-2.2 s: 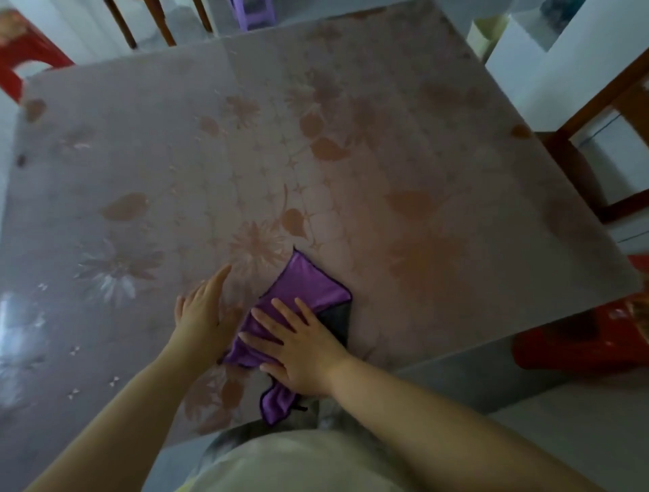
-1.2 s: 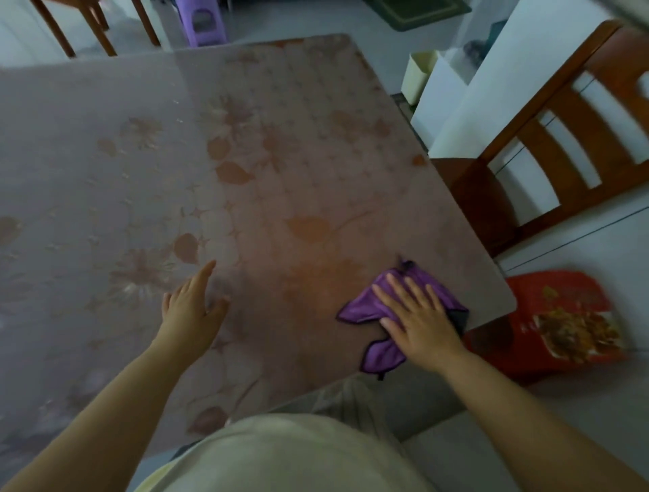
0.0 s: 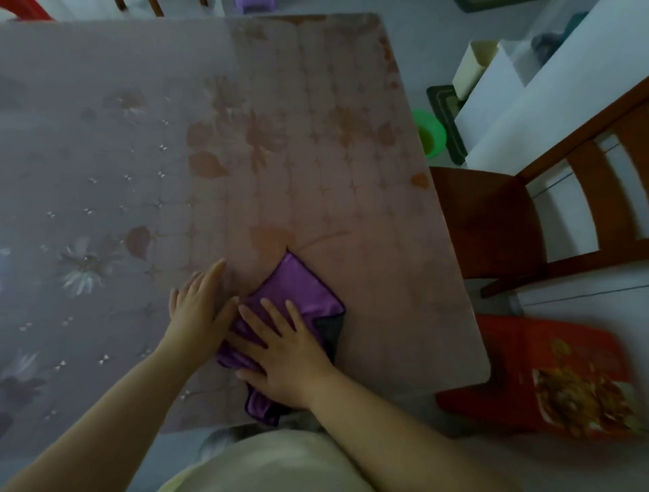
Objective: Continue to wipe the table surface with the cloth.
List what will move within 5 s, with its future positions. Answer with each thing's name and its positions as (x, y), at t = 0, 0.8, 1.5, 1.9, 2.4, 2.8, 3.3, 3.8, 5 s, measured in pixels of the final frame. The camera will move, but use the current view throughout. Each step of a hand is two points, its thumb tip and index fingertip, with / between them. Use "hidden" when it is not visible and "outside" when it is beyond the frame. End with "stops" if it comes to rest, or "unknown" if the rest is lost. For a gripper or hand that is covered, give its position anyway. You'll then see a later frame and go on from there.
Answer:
purple cleaning cloth: (284, 325) (421, 319) (330, 177) (401, 277) (401, 193) (368, 57) (366, 97) (304, 69) (247, 25)
left hand: (236, 298)/(221, 262) (376, 295)/(349, 264) (335, 292)/(295, 281) (372, 298)/(331, 290) (360, 236)/(320, 228) (335, 131)/(302, 127) (317, 110)/(281, 106) (306, 84)/(273, 77) (298, 43)/(287, 38)
right hand: (238, 366)/(225, 327) (432, 373)/(396, 353) (318, 202)/(289, 186) (427, 333)/(388, 336) (409, 215)/(375, 209) (367, 76)/(340, 62) (382, 113)/(352, 116) (319, 95)/(289, 99) (264, 38)/(248, 43)

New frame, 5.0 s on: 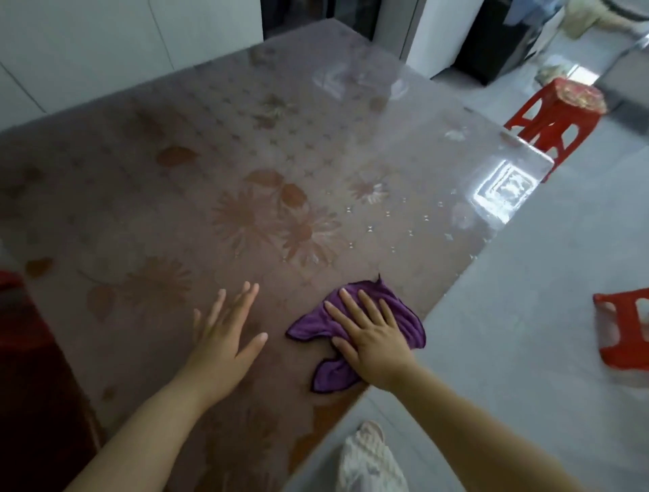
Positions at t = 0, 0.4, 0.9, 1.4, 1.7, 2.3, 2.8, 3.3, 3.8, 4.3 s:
purple cleaning cloth: (357, 330) (365, 341) (430, 218) (417, 193) (427, 125) (371, 165) (266, 257) (310, 246) (453, 210) (468, 155)
left hand: (262, 326)/(249, 278) (340, 341)/(321, 303) (322, 274)/(301, 239) (350, 218)/(324, 202) (359, 227)/(335, 202) (351, 224)/(304, 234) (291, 286)/(249, 288) (273, 306)/(237, 288) (393, 233)/(366, 210) (447, 265)/(407, 257)
right hand: (329, 335)/(328, 299) (341, 375)/(316, 340) (388, 221)/(393, 194) (404, 203)/(392, 178) (398, 127)/(398, 112) (360, 175)/(344, 155) (259, 304)/(224, 285) (285, 281)/(262, 257) (444, 220)/(424, 203) (439, 156)/(437, 140)

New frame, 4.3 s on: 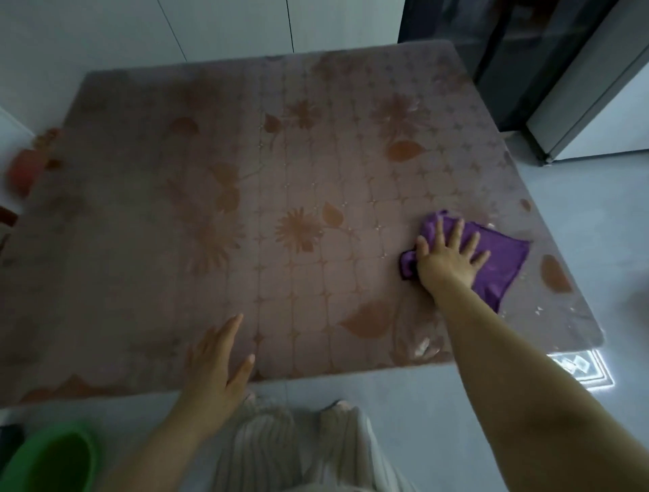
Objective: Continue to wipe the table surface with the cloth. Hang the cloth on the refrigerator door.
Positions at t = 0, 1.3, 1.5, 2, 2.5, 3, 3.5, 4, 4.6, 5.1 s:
purple cleaning cloth: (467, 259) (50, 379) outside outside outside hidden hidden hidden hidden hidden
left hand: (257, 351)/(239, 315) outside outside outside outside unknown
right hand: (421, 239)/(440, 220) outside/(2, 366) outside outside outside unknown

